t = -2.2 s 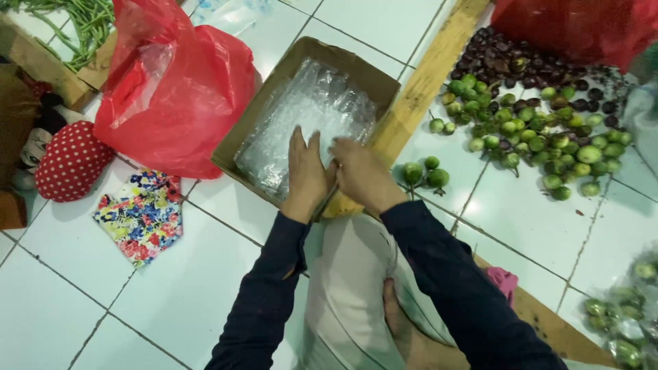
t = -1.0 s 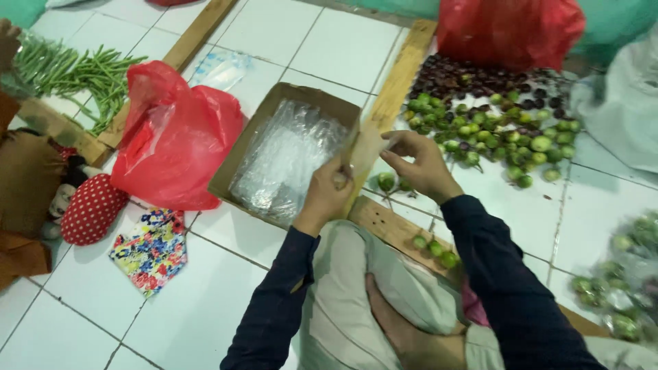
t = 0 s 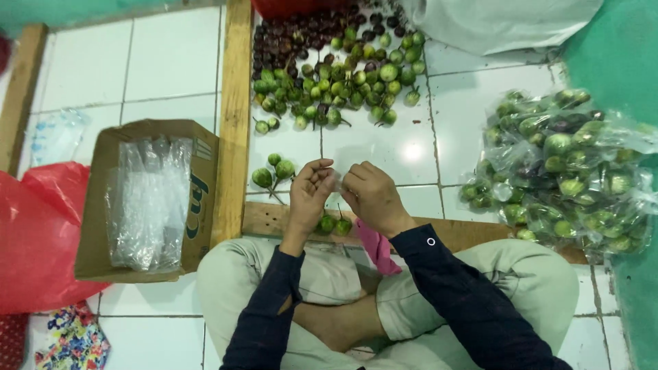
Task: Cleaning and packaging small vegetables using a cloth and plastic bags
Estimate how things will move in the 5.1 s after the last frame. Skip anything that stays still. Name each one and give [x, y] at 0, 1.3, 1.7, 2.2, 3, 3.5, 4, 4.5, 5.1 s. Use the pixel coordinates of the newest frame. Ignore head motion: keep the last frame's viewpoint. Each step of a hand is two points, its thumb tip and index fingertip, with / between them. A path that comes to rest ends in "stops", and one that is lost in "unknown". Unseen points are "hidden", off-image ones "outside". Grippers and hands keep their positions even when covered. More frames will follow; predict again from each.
small clear plastic bag: [338, 183] [339, 180] [337, 185] [339, 182] [337, 167] [323, 165] [328, 172] [335, 182] [330, 185]
round green eggplant: [342, 227] [342, 227] [342, 227] [342, 227] [342, 227] [345, 225] [336, 189] [338, 187] [332, 188]
left hand: [331, 176]/[329, 162] [335, 177]/[341, 173] [338, 180]/[342, 179] [330, 178]/[332, 182] [321, 176]/[316, 175] [308, 180]/[304, 170] [318, 180]/[314, 161] [326, 178]/[334, 169] [314, 176]/[322, 166]
right hand: [341, 184]/[351, 194] [338, 175]/[346, 190] [334, 181]/[341, 177] [355, 170]/[357, 166] [347, 184]/[349, 156] [339, 235]/[348, 220] [333, 200]/[334, 185] [344, 197]/[337, 171] [346, 189]/[344, 195]

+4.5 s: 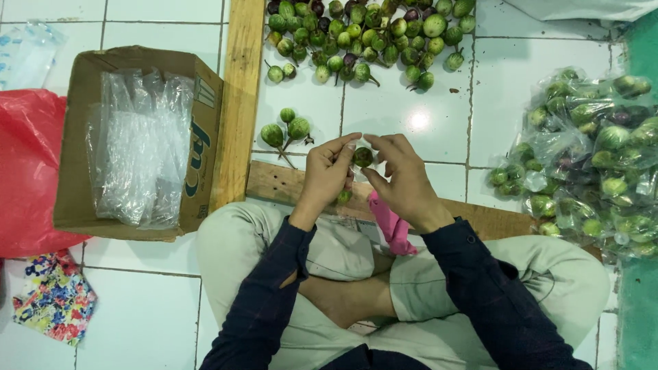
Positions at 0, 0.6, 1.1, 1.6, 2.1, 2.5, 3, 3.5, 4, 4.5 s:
small clear plastic bag: [360, 152] [354, 154] [355, 152] [367, 159] [369, 162] [359, 166] [364, 163] [371, 163] [364, 162] [362, 172]
round green eggplant: [344, 195] [344, 195] [342, 199] [366, 169] [370, 167] hidden hidden hidden hidden hidden
round green eggplant: hidden hidden hidden hidden hidden hidden [331, 145] [367, 160] [367, 162] hidden
left hand: [350, 145]/[360, 136] [337, 142]/[346, 131] [342, 154]/[346, 128] [360, 162]/[365, 134] [358, 162]/[367, 137] [331, 178]/[327, 164] [340, 149]/[309, 107] [374, 170]/[369, 137] [362, 164]/[361, 132] [351, 170]/[353, 168]
right hand: [369, 170]/[366, 139] [372, 162]/[368, 167] [349, 209]/[345, 194] [366, 160]/[366, 174] [381, 161]/[388, 168] [371, 164]/[373, 154] [378, 158]/[378, 135] [386, 154]/[383, 135] [379, 165]/[376, 146] [376, 171]/[368, 160]

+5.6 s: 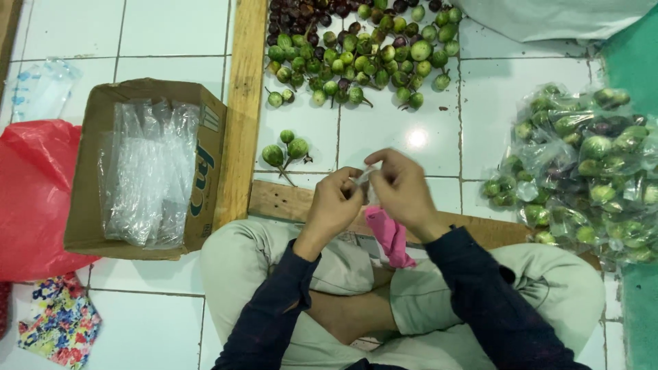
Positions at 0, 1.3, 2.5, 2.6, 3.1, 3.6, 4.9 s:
small clear plastic bag: [362, 182] [360, 179] [364, 185] [365, 187] [371, 191] [383, 231] [362, 195]
left hand: [357, 190]/[364, 180] [363, 192]/[355, 142] [375, 193]/[372, 195] [377, 194]/[375, 201] [360, 198]/[360, 200] [367, 189]/[372, 191] [361, 174]/[360, 174]
right hand: [377, 176]/[366, 163] [368, 172]/[354, 172] [384, 172]/[379, 180] [386, 174]/[382, 186] [385, 180]/[390, 200] [363, 196]/[354, 194] [367, 184]/[356, 162]

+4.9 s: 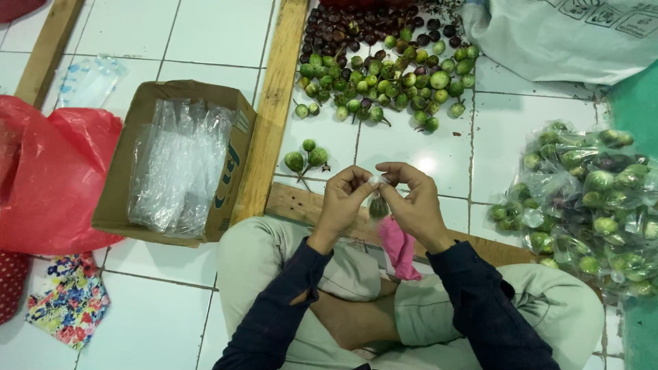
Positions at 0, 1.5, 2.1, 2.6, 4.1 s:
small clear plastic bag: [377, 200] [373, 195] [373, 203] [442, 189] hidden
left hand: [378, 181]/[376, 182] [375, 182]/[376, 173] [375, 189]/[375, 188] [437, 208]/[437, 186] [462, 272]/[469, 273]
right hand: [383, 190]/[375, 169] [377, 172]/[381, 171] [382, 180]/[381, 176] [474, 172]/[472, 160] [474, 193]/[480, 168]

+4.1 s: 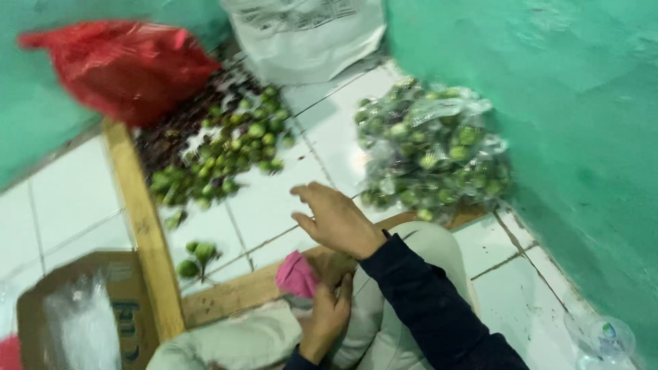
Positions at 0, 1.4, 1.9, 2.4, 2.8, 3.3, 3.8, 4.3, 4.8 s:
pink cloth: [297, 274] [303, 292] [304, 289] [308, 293] [307, 288] [308, 286] [255, 281] [271, 273] [273, 278]
green eggplant with long stem: [210, 201] [210, 201] [210, 201] [210, 201] [227, 184] [248, 226] hidden hidden hidden
oval dark green eggplant: hidden [223, 196] [223, 196] [223, 196] [225, 200] [227, 204] [230, 212] stops
left hand: [347, 272]/[357, 267] [290, 297]/[292, 285] [281, 270]/[281, 263] [263, 249]/[261, 240] [248, 202]/[239, 182] [256, 225]/[253, 213] [272, 264]/[270, 252] [269, 259]/[265, 248] [274, 262]/[270, 249]
right hand: [294, 215]/[291, 192] [300, 283]/[300, 260] [297, 279]/[295, 257] [294, 271]/[294, 249] [297, 270]/[297, 252] [304, 274]/[297, 264] [259, 273]/[256, 249] [274, 243]/[274, 250] [258, 244]/[266, 261]

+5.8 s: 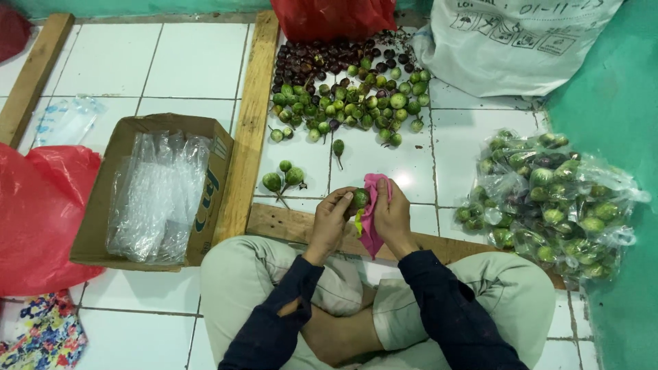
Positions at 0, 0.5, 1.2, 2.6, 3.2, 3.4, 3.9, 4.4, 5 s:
pink cloth: [372, 214] [362, 211] [366, 206] [381, 210] [362, 209] [363, 212] [367, 209] [368, 213] [357, 211]
left hand: [351, 195]/[357, 189] [353, 200]/[360, 200] [362, 206]/[364, 188] [362, 200]/[362, 184] [369, 208]/[360, 186] [367, 206]/[362, 191] [359, 199]/[359, 186] [360, 202]/[359, 199] [345, 191]/[353, 196]
right hand: [384, 179]/[373, 198] [365, 186]/[363, 195] [356, 191]/[366, 176] [382, 177]/[374, 191] [354, 192]/[364, 184] [360, 192]/[365, 194] [380, 181]/[366, 189] [365, 187]/[364, 195] [349, 198]/[356, 185]

